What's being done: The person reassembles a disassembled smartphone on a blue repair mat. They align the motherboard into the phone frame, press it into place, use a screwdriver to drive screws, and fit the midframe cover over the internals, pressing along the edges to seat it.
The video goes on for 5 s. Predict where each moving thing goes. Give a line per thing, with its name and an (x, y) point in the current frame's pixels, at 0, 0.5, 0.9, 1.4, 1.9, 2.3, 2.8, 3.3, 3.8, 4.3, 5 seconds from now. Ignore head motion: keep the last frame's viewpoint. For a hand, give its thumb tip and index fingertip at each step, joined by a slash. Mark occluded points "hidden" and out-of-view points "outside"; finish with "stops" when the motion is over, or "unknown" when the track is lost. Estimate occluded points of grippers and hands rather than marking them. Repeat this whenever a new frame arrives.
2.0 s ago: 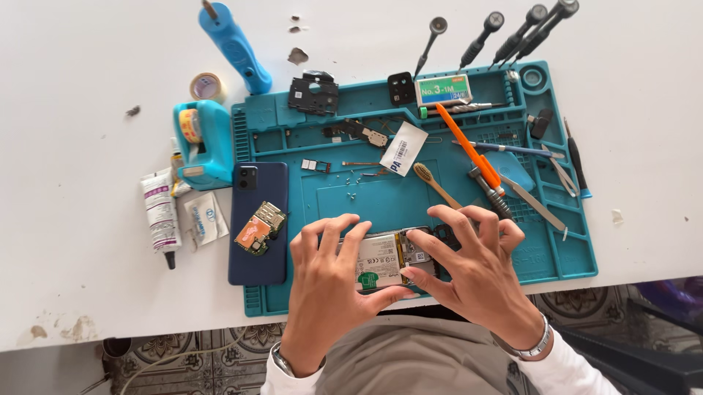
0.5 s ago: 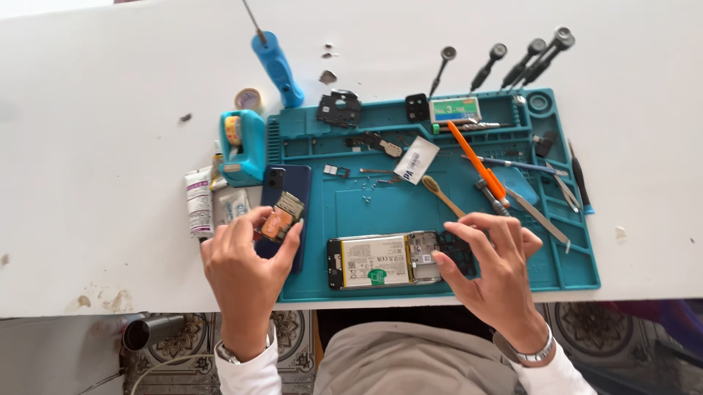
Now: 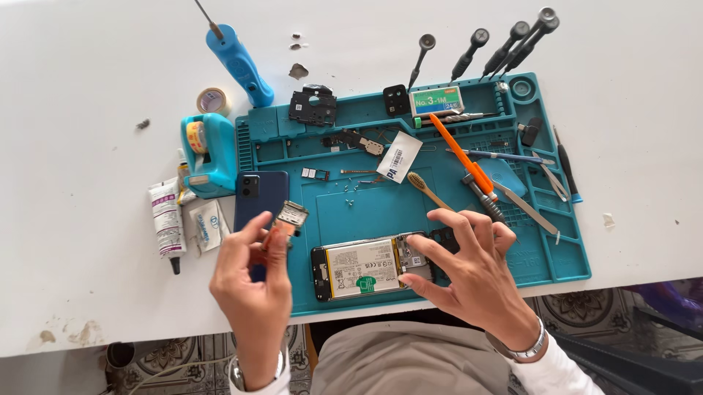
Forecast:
phone motherboard with copper foil patch: (286, 224) (343, 233) (346, 248) (378, 257) (451, 265) (444, 252) (435, 251) (432, 261) (433, 277) (431, 267) (424, 260)
left hand: (282, 231)/(268, 219) (340, 240)/(333, 233) (341, 256)/(332, 248) (382, 270)/(355, 243) (440, 298)/(423, 246) (429, 291)/(417, 276) (426, 307)/(405, 296) (437, 300)/(406, 235) (437, 316)/(404, 251) (435, 308)/(406, 241) (421, 300)/(415, 285)
right hand: (401, 284)/(411, 246) (403, 290)/(409, 247) (405, 293)/(410, 253) (435, 287)/(450, 249) (471, 269)/(462, 253) (454, 259)/(451, 242) (444, 258)/(444, 229) (446, 266)/(433, 230) (445, 311)/(424, 242) (442, 279)/(427, 241) (433, 253)/(432, 238)

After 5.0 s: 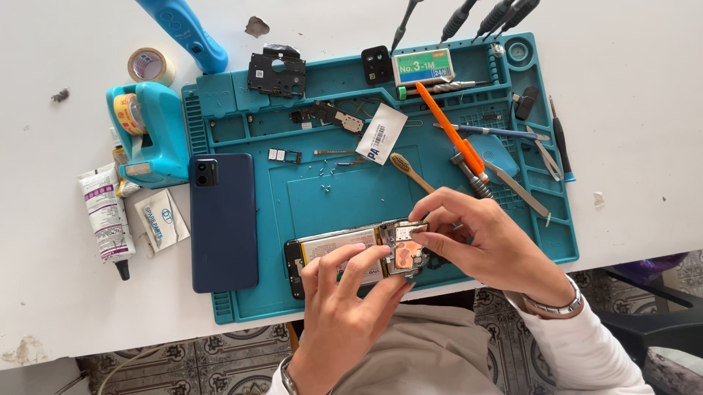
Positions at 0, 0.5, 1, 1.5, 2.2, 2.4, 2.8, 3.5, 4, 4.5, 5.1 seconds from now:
phone motherboard with copper foil patch: (409, 246) (425, 231) (407, 247) (427, 238) (405, 250) (403, 252) (405, 251) (400, 252) stops
left hand: (406, 289)/(400, 275) (405, 287)/(402, 278) (404, 299)/(383, 268) (401, 298)/(385, 275) (396, 291)/(384, 275) (397, 291)/(383, 275) (399, 295)/(385, 271) (388, 303)/(387, 274) (390, 309)/(391, 275) (387, 310)/(390, 275) (389, 299)/(371, 272)
right hand: (418, 239)/(417, 222) (434, 224)/(433, 205) (413, 239)/(414, 222) (433, 234)/(433, 215) (409, 243)/(409, 224) (408, 246)/(407, 227) (406, 246)/(411, 228) (405, 249)/(404, 224) (405, 246)/(405, 228) (405, 240)/(409, 229) (403, 238)/(402, 225)

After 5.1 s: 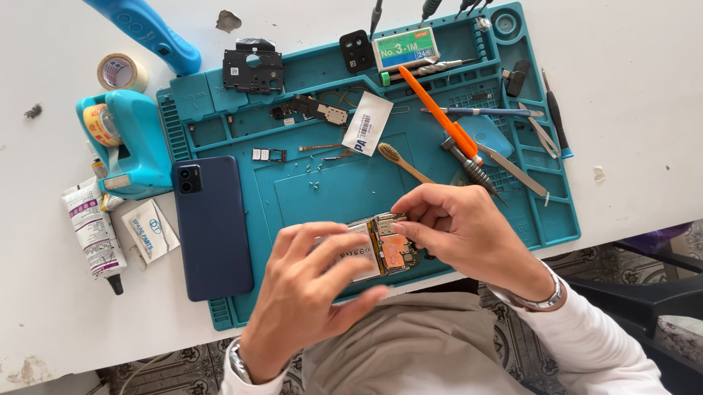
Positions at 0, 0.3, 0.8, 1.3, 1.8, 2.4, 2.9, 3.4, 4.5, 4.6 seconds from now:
left hand: (388, 293)/(367, 267) (401, 288)/(369, 234) (399, 287)/(377, 214) (397, 284)/(379, 214) (397, 284)/(379, 214) (396, 283)/(378, 215) (393, 283)/(376, 217) (395, 281)/(377, 217) (396, 283)/(370, 237) (396, 283)/(371, 234)
right hand: (399, 230)/(397, 216) (399, 230)/(399, 220) (399, 229)/(397, 220) (400, 230)/(397, 220) (401, 230)/(398, 220) (401, 232)/(399, 222) (399, 237)/(396, 215) (401, 253)/(395, 215) (407, 255)/(403, 214) (407, 254)/(405, 215)

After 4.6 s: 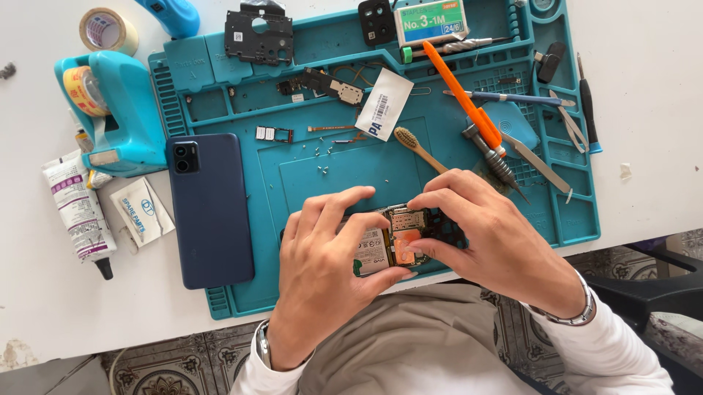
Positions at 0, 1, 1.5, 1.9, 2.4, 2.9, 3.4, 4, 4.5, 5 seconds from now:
left hand: (405, 276)/(382, 224) (402, 274)/(382, 227) (403, 274)/(383, 227) (403, 274)/(383, 227) (406, 284)/(381, 228) (406, 280)/(381, 228) (403, 277)/(381, 211) (414, 265)/(394, 205) (410, 272)/(394, 209) (423, 270)/(407, 202)
right hand: (417, 247)/(418, 206) (417, 248)/(416, 207) (412, 249)/(408, 206) (413, 250)/(413, 205) (411, 254)/(413, 206) (412, 254)/(409, 206) (411, 255)/(403, 208) (419, 267)/(405, 203) (444, 270)/(425, 207) (443, 271)/(421, 204)

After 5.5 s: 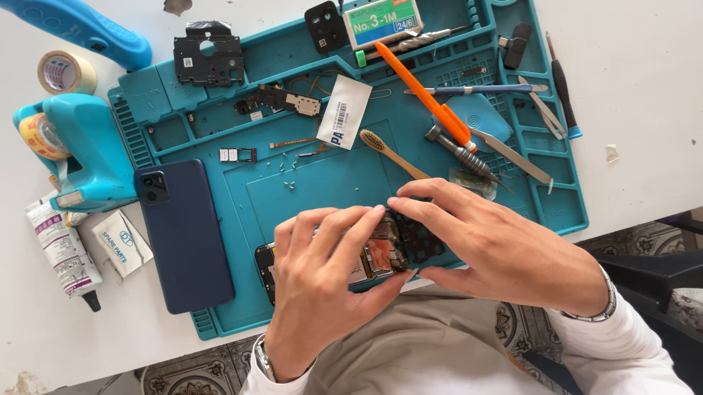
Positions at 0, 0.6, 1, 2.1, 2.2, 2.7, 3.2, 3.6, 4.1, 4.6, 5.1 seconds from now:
phone motherboard with copper foil patch: (381, 244) (369, 292) (376, 259) (403, 220) (400, 222) (396, 245) (394, 249) (392, 241) (404, 238) (398, 238) (395, 242)
left hand: (403, 274)/(379, 209) (335, 302)/(372, 213) (302, 286)/(367, 219) (392, 297)/(386, 284) (392, 303)/(382, 288) (388, 299)/(342, 290) (387, 294)/(358, 266) (382, 285)/(368, 248) (384, 307)/(380, 266) (384, 297)/(371, 269) (379, 290)/(371, 267)
right hand: (426, 281)/(394, 200) (391, 305)/(367, 246) (391, 270)/(361, 221) (417, 220)/(404, 186) (411, 223)/(398, 190) (401, 243)/(382, 212) (401, 250)/(385, 222) (404, 238)/(394, 211) (410, 235)/(405, 210) (407, 229)/(406, 214) (404, 229)/(402, 214)

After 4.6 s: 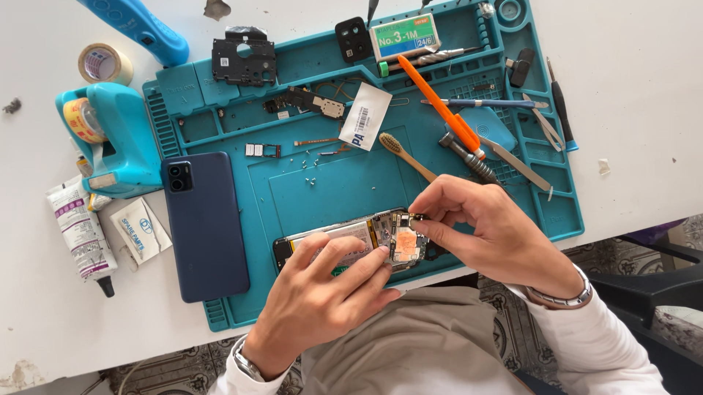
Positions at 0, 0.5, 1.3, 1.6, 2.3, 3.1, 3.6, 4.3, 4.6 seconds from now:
left hand: (394, 294)/(382, 267) (390, 287)/(383, 264) (387, 289)/(379, 268) (391, 289)/(378, 270) (390, 290)/(374, 272) (395, 295)/(367, 273) (398, 301)/(382, 268) (392, 294)/(377, 262) (392, 294)/(377, 262)
right hand: (417, 229)/(417, 215) (415, 229)/(413, 215) (415, 233)/(417, 218) (406, 225)/(408, 216) (406, 217)/(407, 210) (401, 219)/(405, 212) (416, 215)/(414, 209) stops

